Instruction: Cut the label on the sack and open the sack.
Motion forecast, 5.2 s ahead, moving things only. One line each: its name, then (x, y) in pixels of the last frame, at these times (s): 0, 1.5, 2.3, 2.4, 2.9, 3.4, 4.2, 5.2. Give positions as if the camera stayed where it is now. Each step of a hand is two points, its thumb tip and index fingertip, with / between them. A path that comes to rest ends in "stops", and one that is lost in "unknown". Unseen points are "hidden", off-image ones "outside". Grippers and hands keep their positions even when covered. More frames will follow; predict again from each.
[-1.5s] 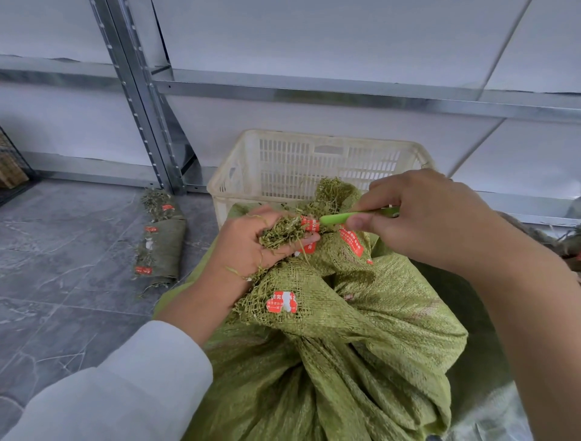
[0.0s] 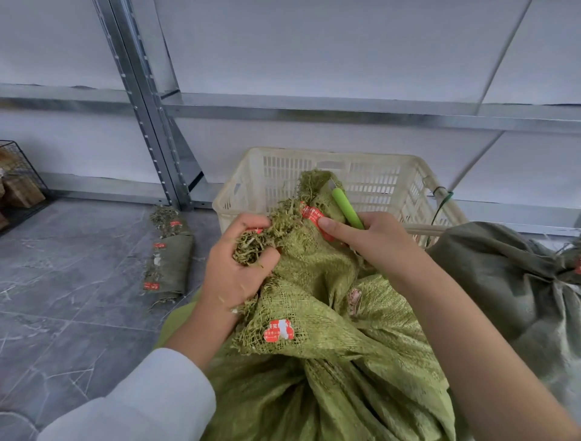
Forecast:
green woven sack: (327, 350) (324, 342) (336, 352) (338, 351) (339, 350) (339, 348) (336, 343) (323, 338)
green utility knife: (350, 214) (348, 205) (364, 231) (363, 237) (360, 216) (361, 236) (360, 240) (362, 221)
left hand: (278, 247)/(274, 226) (313, 245)/(309, 202) (307, 247)/(307, 234) (308, 249)/(309, 235) (313, 249)/(313, 235) (313, 245)/(309, 231) (318, 252)/(319, 243) (326, 253)/(321, 255)
right hand: (318, 221)/(337, 242) (315, 218)/(332, 229) (344, 229)/(333, 221) (344, 235)/(333, 228) (351, 213)/(339, 205) (344, 232)/(335, 225) (343, 236)/(332, 240) (343, 221)/(336, 238)

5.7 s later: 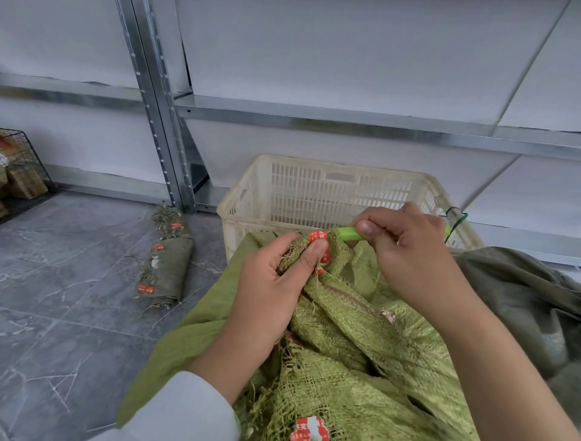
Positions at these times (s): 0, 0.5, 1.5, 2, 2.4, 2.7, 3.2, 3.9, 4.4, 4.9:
green woven sack: (331, 364) (338, 367) (339, 369) (337, 370) (336, 369) (331, 370) (327, 368) (327, 373) (331, 376) (331, 378)
green utility knife: (381, 232) (398, 236) (398, 234) (393, 234) (388, 237) (383, 238) (378, 247) (388, 231) (375, 240) (381, 241)
left hand: (324, 241)/(332, 240) (342, 255)/(344, 261) (333, 268)/(330, 261) (332, 267)/(329, 262) (339, 267)/(333, 260) (339, 270)/(338, 257) (336, 283)/(334, 269) (323, 261)/(319, 250) (332, 266)/(329, 250) (336, 273)/(331, 253)
right hand: (360, 221)/(342, 237) (349, 237)/(354, 249) (347, 241)/(351, 248) (342, 239)/(346, 247) (337, 245)/(342, 253) (337, 246)/(342, 253) (333, 262)/(339, 270) (343, 233)/(347, 237) (332, 248)/(335, 253) (339, 249)/(343, 249)

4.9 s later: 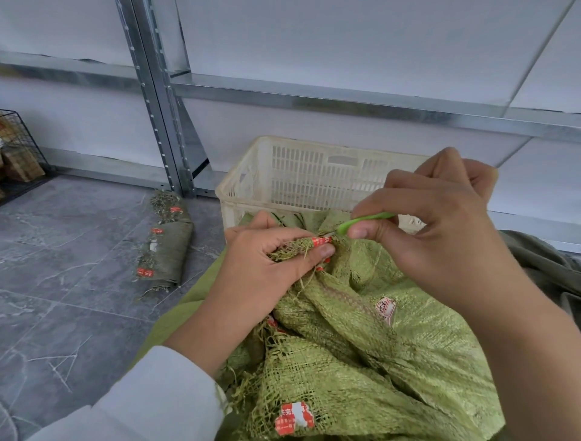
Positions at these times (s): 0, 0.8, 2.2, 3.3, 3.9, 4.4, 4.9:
green woven sack: (331, 359) (331, 356) (325, 365) (317, 366) (292, 369) (308, 356) (309, 369)
green utility knife: (389, 215) (391, 216) (373, 223) (345, 238) (344, 218) (400, 200) (374, 200)
left hand: (338, 250)/(333, 230) (335, 247)/(329, 227) (329, 228)/(330, 216) (296, 214)/(306, 221) (283, 238)/(272, 225) (263, 225)/(267, 221) (248, 199)/(261, 210)
right hand: (342, 224)/(347, 225) (342, 223)/(346, 228) (340, 219)/(335, 229) (325, 193)/(305, 194) (316, 245)/(325, 244) (366, 237)/(362, 221) (308, 212)/(350, 244)

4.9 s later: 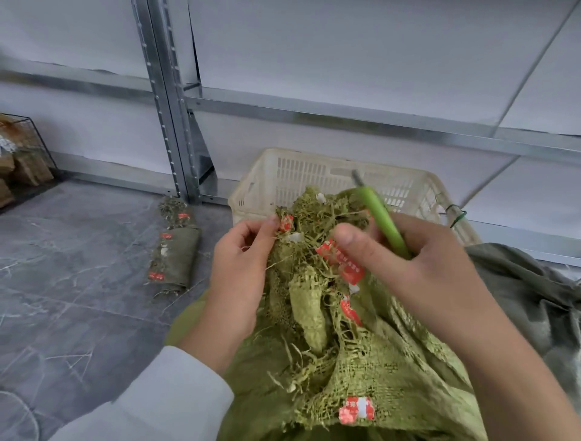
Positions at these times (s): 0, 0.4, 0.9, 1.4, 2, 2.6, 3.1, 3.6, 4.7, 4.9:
green woven sack: (327, 359) (315, 338) (315, 334) (321, 349) (314, 351) (315, 350) (387, 357) (406, 356) (337, 342) (333, 320)
green utility knife: (386, 225) (368, 235) (413, 217) (366, 247) (314, 256) (309, 255) (491, 262) (527, 282) (522, 295) (522, 295)
left hand: (275, 216)/(285, 226) (226, 196)/(236, 210) (221, 199)/(234, 216) (310, 231)/(281, 220) (300, 261)/(302, 241) (292, 252)/(294, 235) (409, 275)/(405, 252) (414, 285)/(416, 261) (323, 264)/(328, 265) (322, 270)/(332, 272)
right hand: (339, 234)/(365, 257) (329, 270)/(337, 239) (378, 241)/(375, 226) (352, 225)/(333, 242) (307, 249)/(290, 232) (303, 259)/(290, 234) (495, 256)/(496, 251) (535, 296)/(520, 284) (339, 286)/(338, 281) (342, 282)/(338, 281)

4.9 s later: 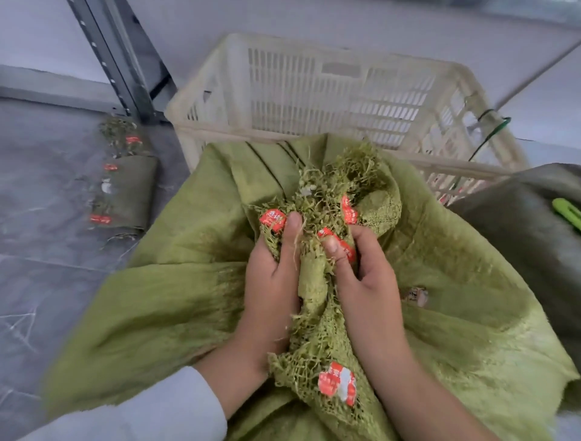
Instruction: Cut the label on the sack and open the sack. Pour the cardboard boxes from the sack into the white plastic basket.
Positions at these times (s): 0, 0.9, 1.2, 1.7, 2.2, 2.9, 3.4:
green woven sack: (313, 296) (308, 315) (269, 377) hidden hidden hidden hidden
left hand: (298, 217)/(314, 218) (277, 241)/(277, 243) (166, 274)/(178, 274) unknown
right hand: (327, 238)/(322, 234) (314, 256)/(316, 248) (282, 335)/(271, 289) unknown

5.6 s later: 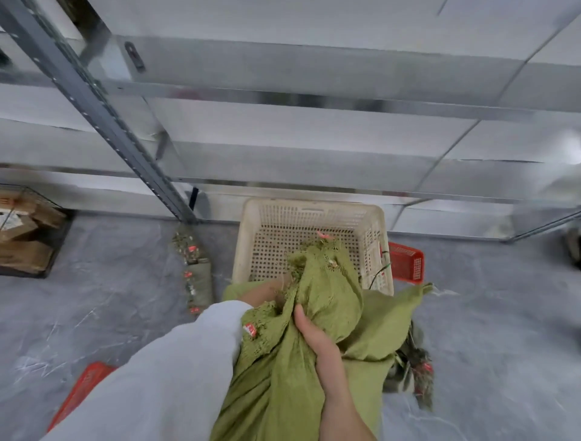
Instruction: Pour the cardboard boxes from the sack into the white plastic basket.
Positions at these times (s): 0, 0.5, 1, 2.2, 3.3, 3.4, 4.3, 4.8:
green woven sack: hidden hidden (299, 280) (300, 263) (283, 267) (282, 269) (294, 265) (295, 256)

